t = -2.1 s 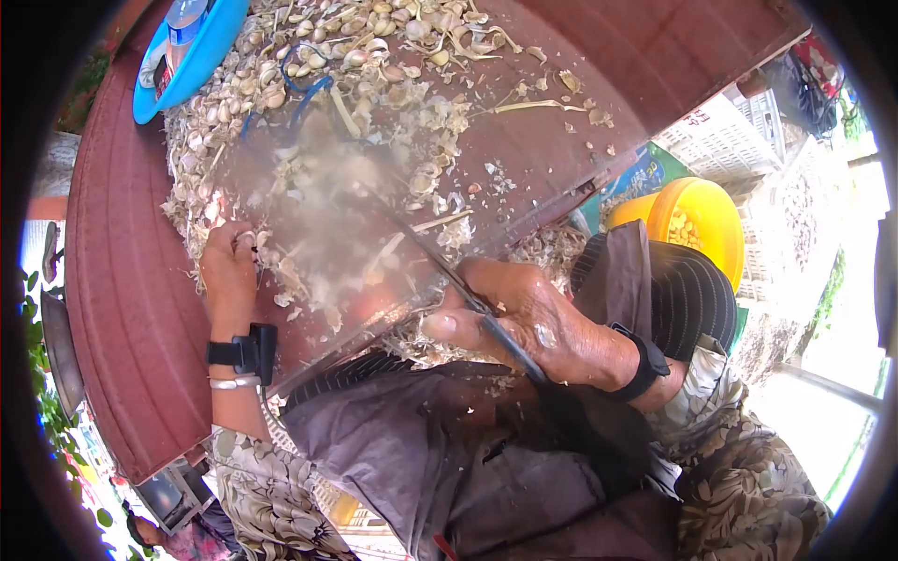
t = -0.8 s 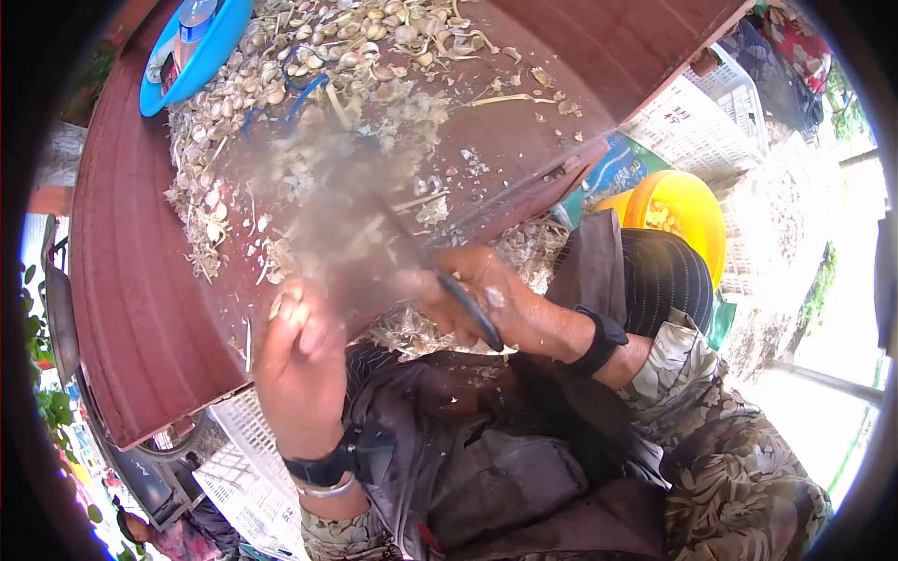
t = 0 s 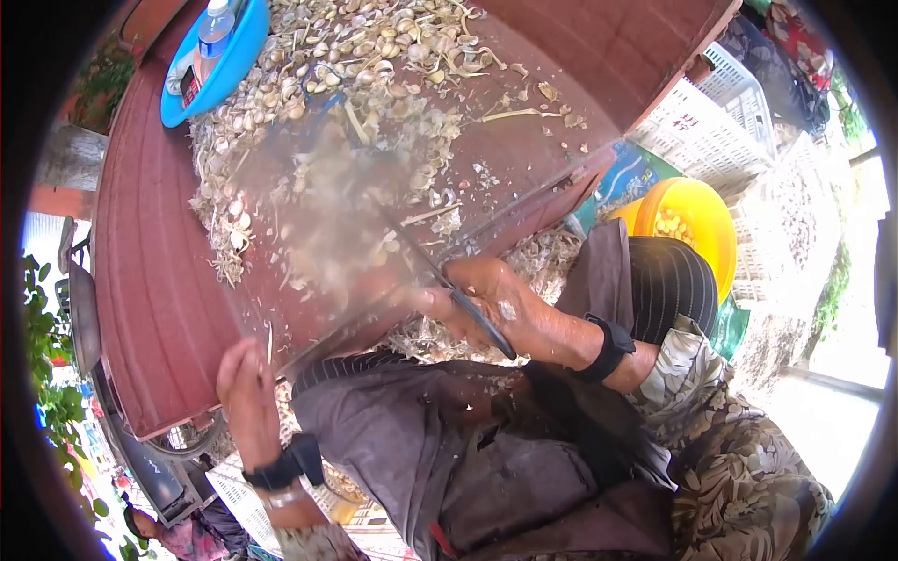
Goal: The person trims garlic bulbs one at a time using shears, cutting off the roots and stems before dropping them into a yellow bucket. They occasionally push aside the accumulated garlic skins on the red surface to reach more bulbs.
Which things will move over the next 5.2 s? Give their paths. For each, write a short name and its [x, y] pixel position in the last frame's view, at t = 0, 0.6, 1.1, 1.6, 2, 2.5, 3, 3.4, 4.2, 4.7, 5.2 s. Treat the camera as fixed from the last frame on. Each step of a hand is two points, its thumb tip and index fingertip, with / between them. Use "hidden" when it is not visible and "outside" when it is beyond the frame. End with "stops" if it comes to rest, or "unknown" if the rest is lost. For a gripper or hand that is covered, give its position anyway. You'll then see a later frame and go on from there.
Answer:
black-handled metal shears: [438, 275] [446, 270] [447, 287] [487, 242] [483, 233] [469, 240] [451, 289] [505, 211] [489, 224] [469, 226] [453, 243]
small garlic bulb: hidden [282, 253] [302, 288] [373, 169] hidden hidden hidden hidden hidden hidden hidden
small garlic bulb: hidden hidden hidden hidden hidden [338, 199] [371, 231] [333, 182] [279, 393] hidden hidden
small garlic bulb: hidden hidden hidden hidden hidden hidden hidden hidden hidden [244, 218] [263, 216]
left hand: [255, 356]/[254, 344] [272, 250]/[278, 238] [279, 291]/[292, 282] [368, 166]/[373, 145] [334, 161]/[330, 152] [344, 198]/[344, 185] [388, 262]/[352, 201] [334, 185]/[338, 177] [274, 398]/[280, 394] [233, 252]/[238, 241] [263, 220]/[268, 208]
right hand: [423, 297]/[458, 322] [428, 296]/[463, 306] [427, 299]/[448, 298] [478, 238]/[480, 278] [460, 243]/[487, 266] [452, 260]/[487, 257] [447, 319]/[473, 288] [486, 216]/[487, 258] [468, 234]/[485, 272] [449, 247]/[478, 275] [440, 267]/[472, 268]

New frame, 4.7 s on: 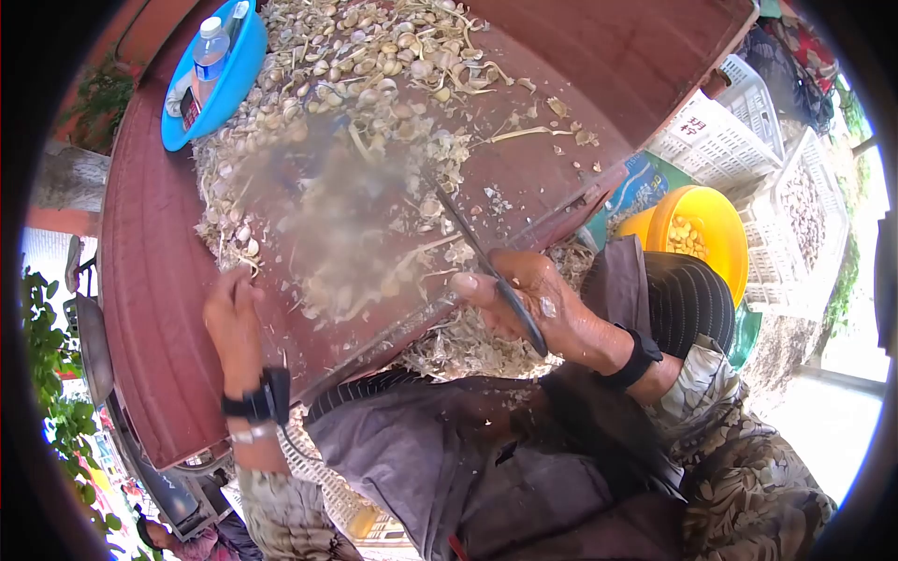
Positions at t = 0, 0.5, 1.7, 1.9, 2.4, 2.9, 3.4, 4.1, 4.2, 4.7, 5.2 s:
black-handled metal shears: [484, 261] [467, 276] [508, 257] [500, 252] [461, 291] [448, 332] [442, 341] [505, 272] [502, 267] [515, 237] [509, 240]
blue string: [312, 140] [312, 140] [312, 140] [312, 140] [312, 140] [312, 140] [312, 140] [312, 140] [312, 140] [312, 140] [377, 184]
small garlic bulb: [251, 248] [270, 246] [438, 293] [441, 279] [403, 295] [362, 325] [354, 336] [299, 498] hidden hidden hidden
left hand: [242, 284]/[246, 272] [271, 250]/[275, 238] [437, 294]/[437, 258] [432, 289]/[423, 261] [399, 314]/[405, 302] [366, 335]/[350, 303] [351, 346]/[341, 319] [296, 491]/[292, 482] [299, 490]/[287, 481] [353, 289]/[357, 278] [343, 184]/[342, 177]
right hand: [465, 286]/[494, 309] [455, 304]/[487, 300] [472, 276]/[483, 303] [466, 271]/[470, 294] [449, 315]/[474, 296] [464, 348]/[485, 301] [461, 370]/[473, 335] [477, 280]/[504, 330] [479, 274]/[498, 327] [500, 251]/[503, 298] [486, 257]/[520, 293]

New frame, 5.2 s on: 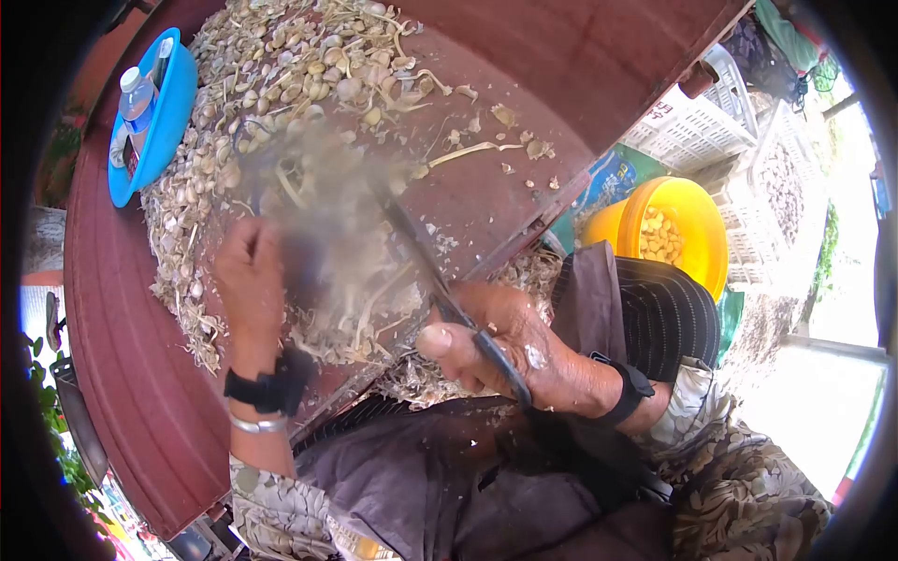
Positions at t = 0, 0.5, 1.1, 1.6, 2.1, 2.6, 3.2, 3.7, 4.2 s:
black-handled metal shears: [449, 306] [444, 314] [409, 327] [446, 262] [458, 268] [469, 275] [481, 258] [497, 252] [483, 269]
blue string: [297, 252] [287, 265] [310, 279] [320, 254] [324, 285] [324, 285] [349, 242] [147, 277] [167, 281]
small garlic bulb: hidden [256, 247] [305, 304] [308, 282] [226, 402] hidden hidden hidden hidden
left hand: [276, 238]/[275, 229] [261, 258]/[257, 234] [301, 319]/[293, 296] [309, 296]/[303, 273] [220, 418]/[218, 390] [285, 442]/[271, 418] [312, 238]/[309, 200] [136, 270]/[136, 254] [309, 214]/[301, 199]
right hand: [421, 337]/[471, 359] [418, 356]/[475, 339] [413, 375]/[443, 322] [414, 289]/[440, 336] [420, 297]/[446, 331] [423, 293]/[457, 336] [469, 283]/[471, 310] [469, 277]/[491, 302] [462, 305]/[491, 309]

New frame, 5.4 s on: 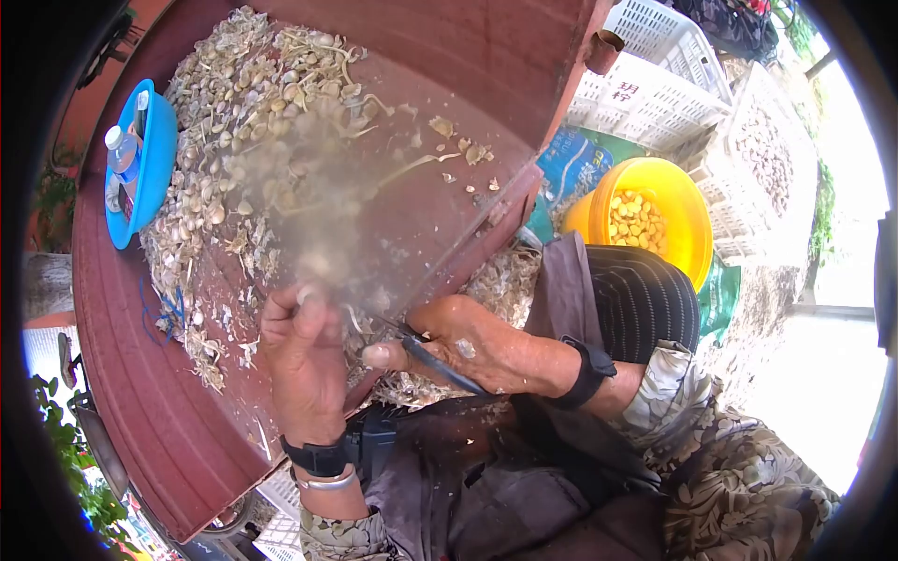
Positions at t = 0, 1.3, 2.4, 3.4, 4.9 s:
black-handled metal shears: [393, 325] [406, 292] [388, 367] [376, 209] [423, 258]
small garlic bulb: [310, 293] [264, 266] hidden hidden hidden
left hand: [316, 308]/[302, 293] [261, 274]/[264, 243] [393, 412]/[388, 402] [324, 340]/[296, 315] [306, 266]/[297, 248]
right hand: [390, 367]/[415, 354] [388, 314]/[417, 329] [397, 385]/[400, 366] [351, 267]/[421, 255] [406, 283]/[431, 254]

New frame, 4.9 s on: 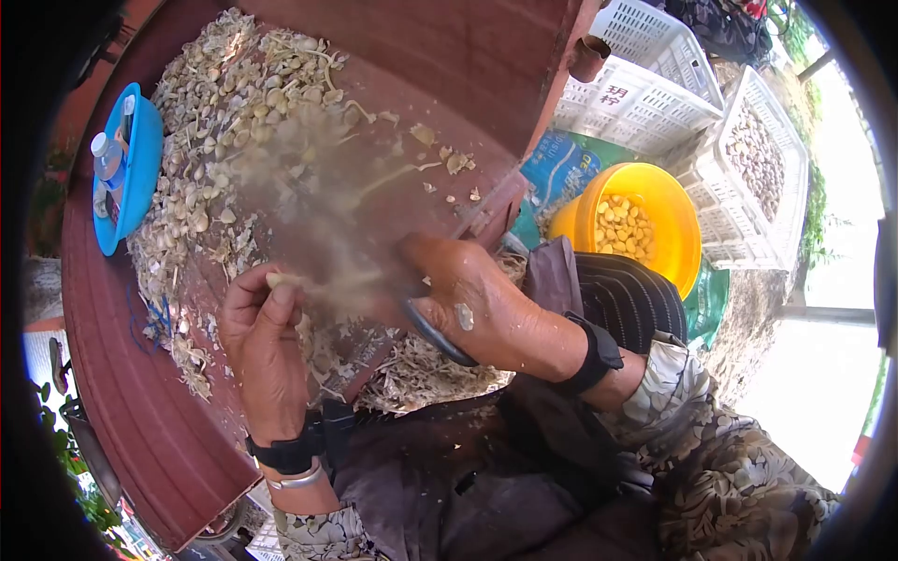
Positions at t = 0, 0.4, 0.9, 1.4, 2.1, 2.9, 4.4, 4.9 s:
black-handled metal shears: [400, 278] [386, 284] [384, 291] [420, 231] [749, 217] [455, 265] [388, 351] [364, 245]
small garlic bulb: [282, 282] [329, 298] [334, 305] [299, 348] hidden hidden hidden hidden
left hand: [284, 286]/[275, 266] [330, 311]/[319, 289] [314, 315]/[324, 292] [300, 355]/[295, 320] [259, 332]/[250, 313] [328, 265]/[325, 253] [285, 465]/[277, 440] [267, 540]/[248, 527]
right hand: [382, 304]/[408, 273] [363, 310]/[391, 294] [372, 329]/[391, 302] [403, 254]/[420, 242] [707, 262]/[712, 247] [446, 293]/[458, 277] [360, 414]/[402, 396] [373, 269]/[380, 239]

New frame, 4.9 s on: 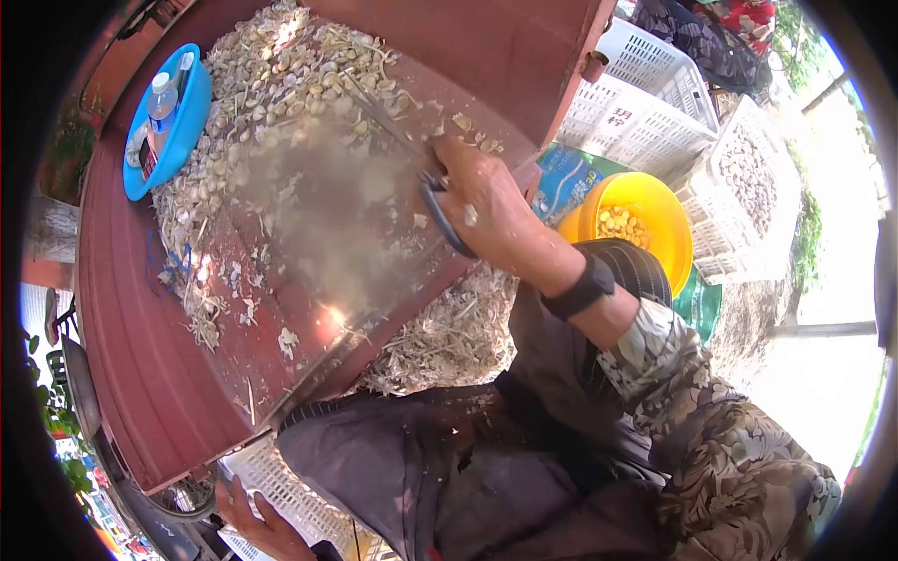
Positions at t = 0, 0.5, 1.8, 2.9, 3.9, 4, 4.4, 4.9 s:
black-handled metal shears: [424, 175] [346, 169] [285, 169] [369, 252] [351, 250] [348, 246] [366, 188] [376, 228]
small garlic bulb: hidden hidden hidden hidden [273, 239] [273, 234] [264, 206] [258, 238]
left hand: [252, 494]/[234, 477] [264, 250]/[255, 236] [264, 231]/[269, 209] [311, 302]/[314, 285] [278, 244]/[280, 222] [275, 242]/[281, 220] [269, 211]/[272, 189] [268, 236]/[265, 218]
right hand: [428, 194]/[436, 174] [374, 198]/[357, 165] [301, 175]/[296, 161] [391, 286]/[403, 265] [377, 281]/[404, 251] [377, 284]/[405, 258] [339, 217]/[371, 232] [360, 247]/[375, 235]

